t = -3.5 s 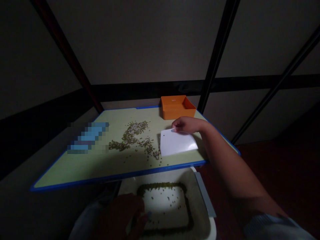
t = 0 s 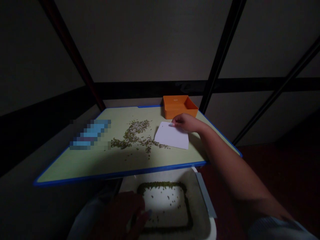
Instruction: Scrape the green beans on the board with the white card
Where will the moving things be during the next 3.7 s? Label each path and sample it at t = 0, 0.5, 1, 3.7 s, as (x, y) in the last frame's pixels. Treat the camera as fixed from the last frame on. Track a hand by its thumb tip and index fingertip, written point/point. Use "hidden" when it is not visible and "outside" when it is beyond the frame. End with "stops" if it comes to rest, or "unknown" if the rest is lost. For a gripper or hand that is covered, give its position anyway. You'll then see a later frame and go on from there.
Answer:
white card: (173, 135) (171, 140) (169, 134) (179, 141)
right hand: (171, 125)/(174, 128) (171, 130)/(173, 132) (168, 125)/(173, 128) (178, 131)/(179, 131)

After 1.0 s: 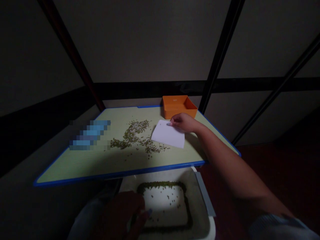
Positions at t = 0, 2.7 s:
white card: (169, 134) (179, 141)
right hand: (168, 125)/(173, 128) (177, 130)/(178, 131)

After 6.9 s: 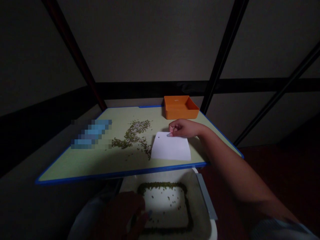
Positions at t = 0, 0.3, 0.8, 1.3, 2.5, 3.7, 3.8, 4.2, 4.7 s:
white card: (170, 146) (171, 145) (167, 144) (168, 145) (167, 151) (174, 137) (173, 138) (171, 137) (169, 138)
right hand: (168, 137)/(173, 136) (168, 136)/(174, 135) (164, 135)/(169, 134) (164, 137)/(168, 135) (162, 140)/(165, 140) (174, 127)/(175, 128) (173, 128)/(174, 129) (170, 128)/(173, 128) (170, 128)/(172, 129)

